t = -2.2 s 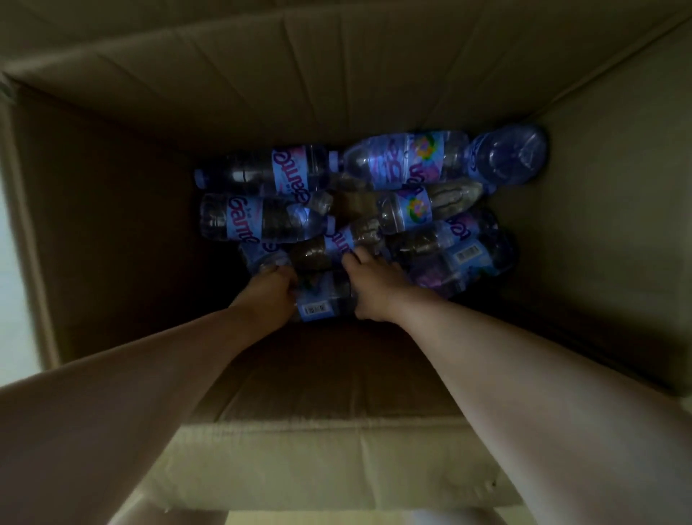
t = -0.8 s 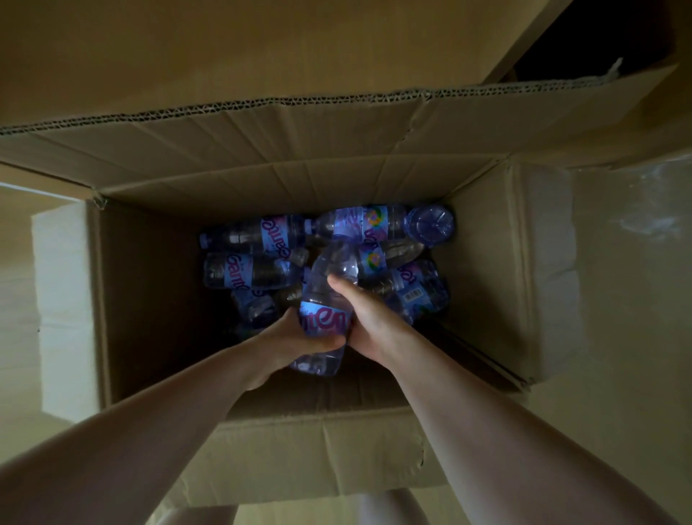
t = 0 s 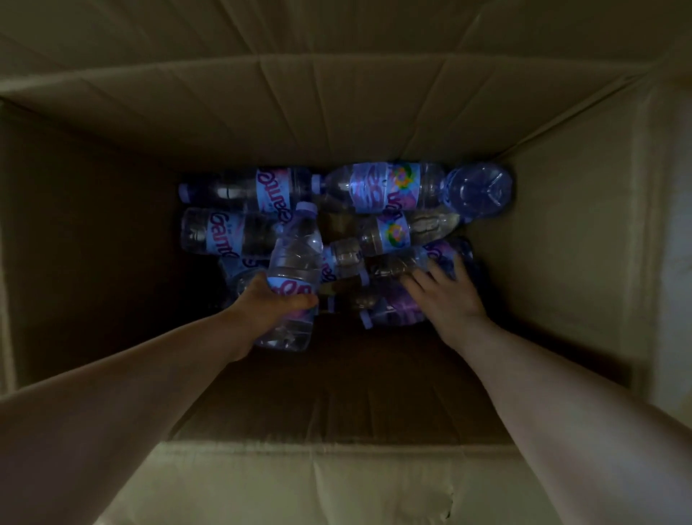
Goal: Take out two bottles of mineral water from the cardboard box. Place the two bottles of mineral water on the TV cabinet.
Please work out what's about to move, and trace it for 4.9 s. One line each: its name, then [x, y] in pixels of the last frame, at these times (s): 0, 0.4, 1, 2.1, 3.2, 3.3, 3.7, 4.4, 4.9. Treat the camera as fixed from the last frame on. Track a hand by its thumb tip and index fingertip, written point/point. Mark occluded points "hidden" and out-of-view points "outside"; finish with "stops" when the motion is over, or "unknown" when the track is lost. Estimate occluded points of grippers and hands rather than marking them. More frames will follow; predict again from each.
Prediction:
clear water bottle with blue cap: [292, 281] [293, 288] [286, 287] outside hidden hidden hidden hidden hidden
clear water bottle with blue cap: [419, 298] [420, 286] [446, 264] hidden hidden hidden hidden hidden hidden
left hand: [319, 300]/[299, 283] [320, 310]/[303, 290] [311, 308]/[296, 291] outside unknown
right hand: [440, 316]/[400, 265] [408, 307]/[413, 275] [408, 292]/[462, 253] outside/[186, 359] unknown

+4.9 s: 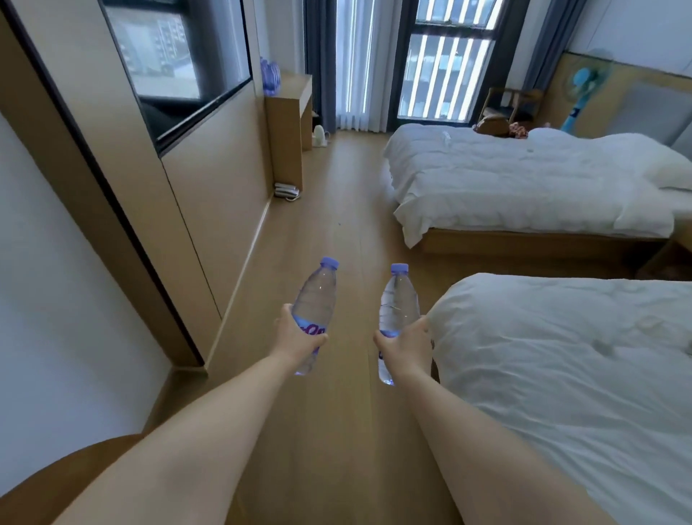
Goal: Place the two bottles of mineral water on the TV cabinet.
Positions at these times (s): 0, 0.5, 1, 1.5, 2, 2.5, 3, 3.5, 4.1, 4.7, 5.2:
clear water bottle with blue cap: [311, 317] [322, 213] [314, 165] [326, 130] [343, 108] [344, 95] [336, 84] [322, 76] [294, 70] [282, 70] [277, 70]
clear water bottle with blue cap: [397, 324] [379, 215] [355, 164] [360, 132] [369, 108] [361, 96] [349, 86] [330, 77] [299, 70] [282, 71] [276, 72]
left hand: [327, 337]/[303, 312] [334, 226]/[315, 215] [323, 171]/[308, 166] [332, 138]/[321, 132] [349, 113]/[339, 111] [350, 98]/[343, 99] [341, 86]/[336, 87] [326, 75]/[324, 80] [297, 67]/[293, 73] [285, 73]/[280, 71] [279, 75]/[276, 69]
right hand: [377, 330]/[410, 322] [369, 221]/[386, 216] [348, 168]/[361, 164] [352, 134]/[364, 134] [364, 110]/[372, 109] [356, 96]/[363, 98] [345, 84]/[350, 88] [327, 73]/[329, 78] [298, 69]/[299, 71] [284, 70]/[279, 72] [280, 73]/[275, 71]

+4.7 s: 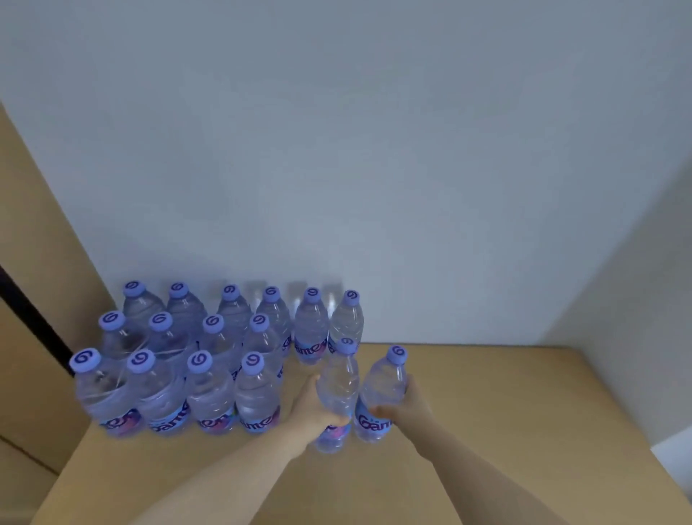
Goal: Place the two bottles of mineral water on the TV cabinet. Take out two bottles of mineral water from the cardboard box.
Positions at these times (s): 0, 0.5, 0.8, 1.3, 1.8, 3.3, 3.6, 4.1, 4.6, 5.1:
clear water bottle with blue cap: [337, 397] [323, 378] [314, 361] [309, 358] [312, 356] hidden hidden hidden hidden hidden
clear water bottle with blue cap: [381, 396] [359, 374] [353, 360] [348, 357] [349, 357] hidden hidden hidden hidden hidden
left hand: [349, 421]/[338, 392] [329, 396]/[325, 371] [324, 382]/[311, 372] [319, 378]/[298, 371] [300, 453]/[302, 449] unknown
right hand: [370, 408]/[380, 385] [359, 392]/[364, 366] [348, 372]/[356, 353] [336, 377]/[355, 356] [326, 434]/[326, 424] outside unknown

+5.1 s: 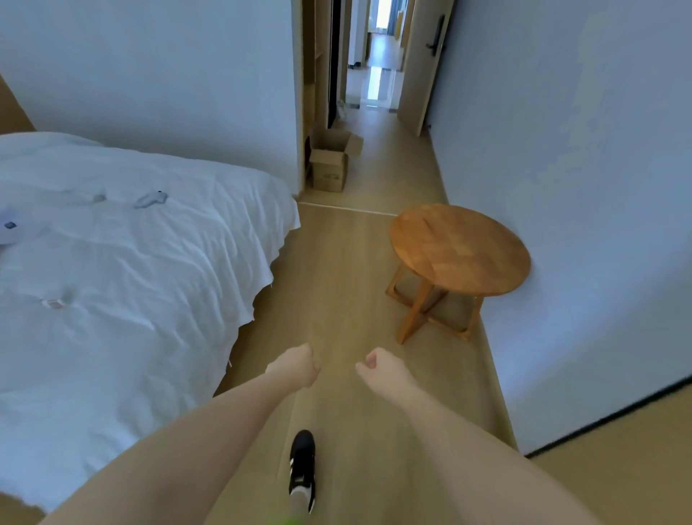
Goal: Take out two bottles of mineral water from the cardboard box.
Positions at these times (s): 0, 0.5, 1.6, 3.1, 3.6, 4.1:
left hand: [314, 359]/[307, 364] [328, 223]/[324, 228] [331, 131]/[330, 137] [343, 86]/[344, 83] [329, 95]/[331, 90] [331, 129]/[333, 129]
right hand: [355, 364]/[367, 362] [360, 219]/[368, 225] [357, 130]/[362, 135] [355, 87]/[356, 91] [341, 94]/[344, 91] [336, 127]/[334, 130]

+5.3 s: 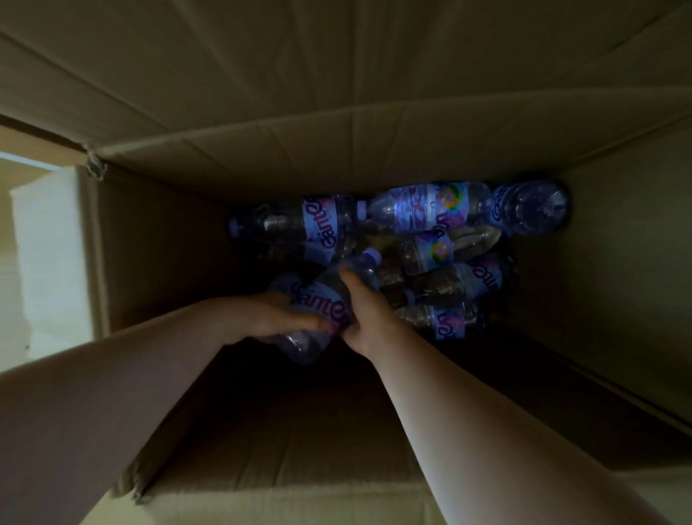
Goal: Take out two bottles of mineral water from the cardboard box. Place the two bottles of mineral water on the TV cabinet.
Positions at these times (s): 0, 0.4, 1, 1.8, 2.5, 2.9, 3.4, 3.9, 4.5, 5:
clear water bottle with blue cap: [324, 306] [315, 325] [288, 319] [281, 330] outside hidden hidden hidden hidden hidden
clear water bottle with blue cap: [295, 221] [295, 221] [295, 222] [351, 350] [256, 506] hidden hidden hidden hidden hidden
left hand: [336, 330]/[321, 309] [351, 328]/[335, 299] [310, 308]/[309, 314] [310, 322]/[313, 321] unknown
right hand: [334, 266]/[328, 278] [317, 256]/[317, 270] [324, 225]/[318, 194] [345, 353]/[342, 344] [87, 523]/[266, 368] unknown

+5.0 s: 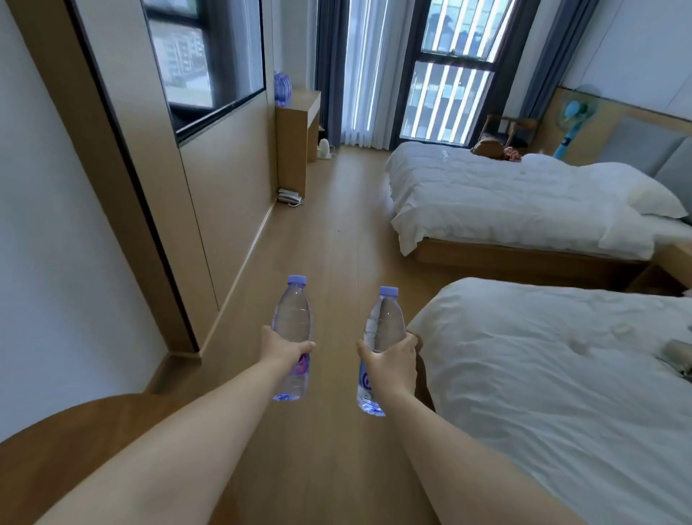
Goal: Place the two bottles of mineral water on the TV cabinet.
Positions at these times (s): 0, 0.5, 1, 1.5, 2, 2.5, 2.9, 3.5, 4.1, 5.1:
clear water bottle with blue cap: [291, 339] [316, 226] [317, 168] [318, 139] [331, 121] [333, 110] [332, 98] [324, 94] [303, 90] [294, 85]
clear water bottle with blue cap: [381, 352] [371, 229] [362, 167] [348, 140] [356, 123] [352, 113] [350, 101] [340, 93] [312, 90] [295, 82]
left hand: [315, 342]/[283, 334] [332, 228]/[310, 222] [329, 167]/[313, 166] [326, 138]/[314, 137] [339, 121]/[328, 121] [339, 110]/[330, 109] [337, 97]/[328, 98] [328, 91]/[319, 93] [304, 87]/[299, 89] [297, 86]/[292, 83]
right hand: [359, 338]/[393, 336] [358, 218]/[379, 225] [352, 160]/[368, 165] [341, 133]/[353, 139] [351, 119]/[361, 121] [348, 109]/[356, 112] [346, 96]/[354, 100] [336, 90]/[341, 92] [309, 86]/[310, 89] [295, 82]/[291, 80]

